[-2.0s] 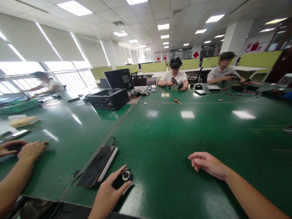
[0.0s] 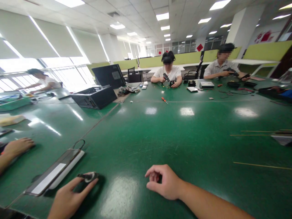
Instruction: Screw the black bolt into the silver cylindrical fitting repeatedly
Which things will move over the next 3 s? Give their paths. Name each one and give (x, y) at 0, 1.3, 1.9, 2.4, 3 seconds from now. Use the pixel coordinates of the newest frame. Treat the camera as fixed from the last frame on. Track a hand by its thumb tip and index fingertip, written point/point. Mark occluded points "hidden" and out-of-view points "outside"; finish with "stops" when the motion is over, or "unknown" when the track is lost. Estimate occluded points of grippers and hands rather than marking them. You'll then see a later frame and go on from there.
silver cylindrical fitting with black bolt: (89, 177) (162, 151) (162, 148) (160, 144) (154, 140)
left hand: (97, 181)/(94, 176) (162, 154)/(159, 156) (163, 149)/(164, 149) (160, 145)/(162, 143) (156, 144)/(148, 145)
right hand: (147, 189)/(145, 180) (165, 155)/(165, 150) (166, 150)/(168, 154) (169, 147)/(170, 153) (176, 140)/(175, 151)

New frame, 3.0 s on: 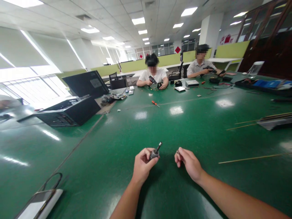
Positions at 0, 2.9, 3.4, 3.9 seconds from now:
silver cylindrical fitting with black bolt: (155, 153) hidden (157, 158) (164, 161)
right hand: (179, 147)/(180, 160) (170, 184)/(164, 183) (174, 167)/(169, 149) (171, 167)/(167, 161)

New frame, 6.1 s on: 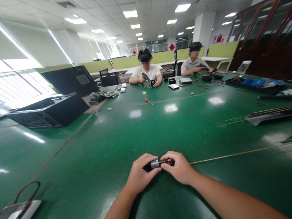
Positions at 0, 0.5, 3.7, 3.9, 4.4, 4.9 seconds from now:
silver cylindrical fitting with black bolt: (157, 163) (155, 163) (105, 186) (149, 158) (156, 165) (156, 166)
left hand: (160, 168)/(159, 160) (157, 168)/(156, 160) (113, 188)/(107, 182) (150, 164)/(151, 159) (158, 169)/(160, 162) (158, 170)/(159, 162)
right hand: (162, 166)/(160, 163) (162, 165)/(160, 163) (157, 175)/(155, 170) (163, 169)/(160, 150) (162, 168)/(160, 165) (162, 167)/(160, 167)

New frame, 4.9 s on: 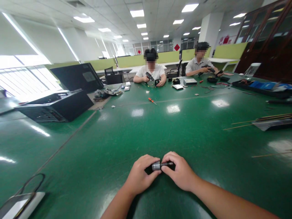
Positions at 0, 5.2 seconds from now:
right hand: (164, 168)/(163, 167) (158, 174)/(164, 176)

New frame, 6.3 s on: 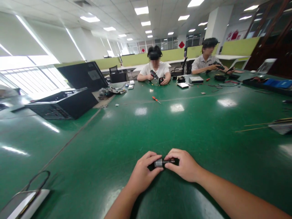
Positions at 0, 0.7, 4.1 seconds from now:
right hand: (167, 165)/(164, 163) (169, 166)/(167, 164) (166, 180)/(158, 185)

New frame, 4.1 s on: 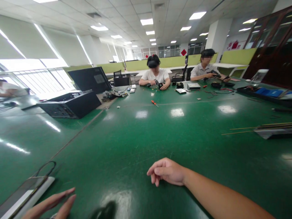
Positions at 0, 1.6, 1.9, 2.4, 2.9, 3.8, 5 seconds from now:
silver cylindrical fitting with black bolt: hidden hidden (154, 150) (155, 156) stops
right hand: (154, 171)/(148, 176) (157, 162)/(152, 163) (162, 156)/(159, 145) (162, 158)/(159, 155) (161, 158)/(160, 157) (162, 159)/(163, 158) (163, 159)/(164, 159)

